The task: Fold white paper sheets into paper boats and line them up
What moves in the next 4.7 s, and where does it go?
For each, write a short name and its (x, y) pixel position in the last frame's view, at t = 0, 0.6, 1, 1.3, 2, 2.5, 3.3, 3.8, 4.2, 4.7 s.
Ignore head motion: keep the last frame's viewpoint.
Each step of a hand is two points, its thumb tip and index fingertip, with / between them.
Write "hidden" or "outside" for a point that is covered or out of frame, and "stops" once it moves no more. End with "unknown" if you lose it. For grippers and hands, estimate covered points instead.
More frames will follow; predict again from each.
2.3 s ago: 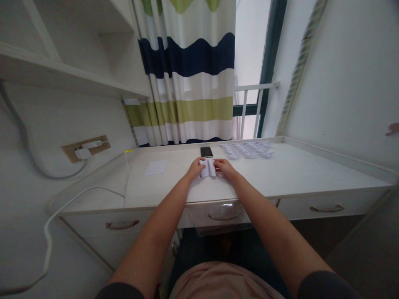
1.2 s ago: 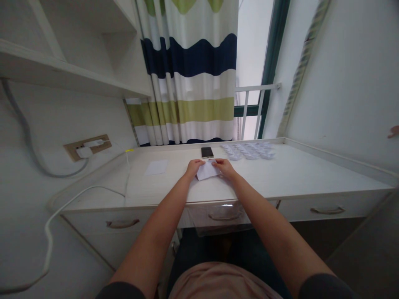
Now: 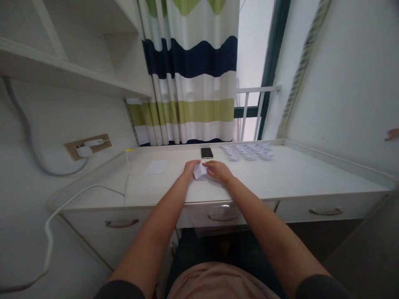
white paper sheet: (200, 170) (205, 169) (206, 164) (207, 165) (209, 167) (210, 167) (206, 164) (204, 161) (210, 167) (211, 171)
left hand: (202, 161)/(200, 162) (204, 161)/(204, 163) (210, 164)/(208, 160) (209, 166)/(208, 163) (210, 170)/(210, 165) (211, 170)/(211, 166) (208, 165)/(206, 161) (206, 163)/(204, 160) (210, 169)/(209, 165) (210, 163)/(211, 160)
right hand: (207, 170)/(202, 164) (207, 168)/(207, 165) (210, 164)/(212, 163) (210, 163)/(210, 164) (210, 162)/(210, 165) (212, 161)/(212, 164) (211, 162)/(212, 166) (211, 162)/(211, 165) (211, 163)/(211, 163) (212, 163)/(213, 166)

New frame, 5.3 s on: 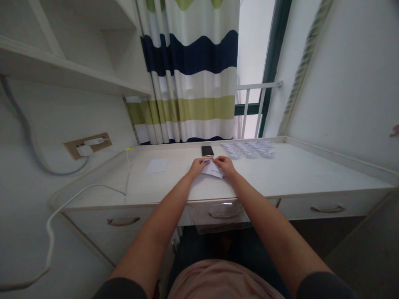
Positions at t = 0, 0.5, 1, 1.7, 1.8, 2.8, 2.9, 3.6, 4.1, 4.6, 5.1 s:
left hand: (211, 161)/(212, 158) (209, 156)/(213, 161) (214, 165)/(211, 169) (215, 167)/(210, 172) (215, 167)/(210, 172) (216, 169)/(210, 173) (216, 169)/(211, 174) (215, 165)/(214, 170) (212, 161)/(214, 168) (211, 161)/(214, 166) (214, 165)/(211, 168)

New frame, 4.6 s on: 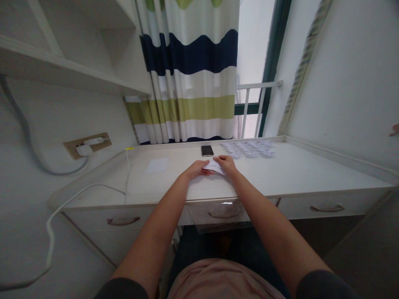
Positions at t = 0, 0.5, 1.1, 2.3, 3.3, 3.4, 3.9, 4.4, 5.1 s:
white paper sheet: (213, 167) (211, 167) (206, 161) (210, 163) (211, 163) (211, 163) (211, 160) stops
left hand: (211, 160)/(214, 166) (214, 165)/(211, 168) (207, 160)/(207, 159) (209, 159)/(210, 161) (211, 161)/(210, 160) (210, 160)/(210, 160) (210, 160)/(210, 155) stops
right hand: (213, 158)/(215, 163) (211, 160)/(211, 161) (212, 161)/(211, 157) (214, 157)/(217, 162) (212, 159)/(214, 161) (212, 159)/(213, 161) (213, 158)/(213, 154) (212, 161)/(214, 157) (214, 158)/(215, 158)

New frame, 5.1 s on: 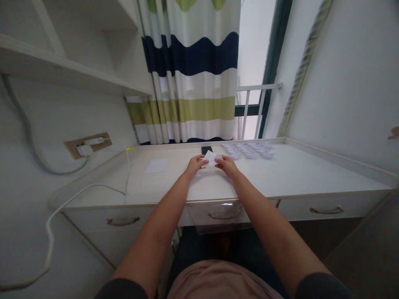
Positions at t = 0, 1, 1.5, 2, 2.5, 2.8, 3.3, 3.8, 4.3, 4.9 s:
left hand: (210, 161)/(208, 157) (205, 159)/(206, 158) (202, 159)/(204, 158) (204, 161)/(204, 158) (204, 161)/(203, 159) (204, 161)/(203, 159) (208, 164)/(207, 163) (209, 165)/(207, 166) stops

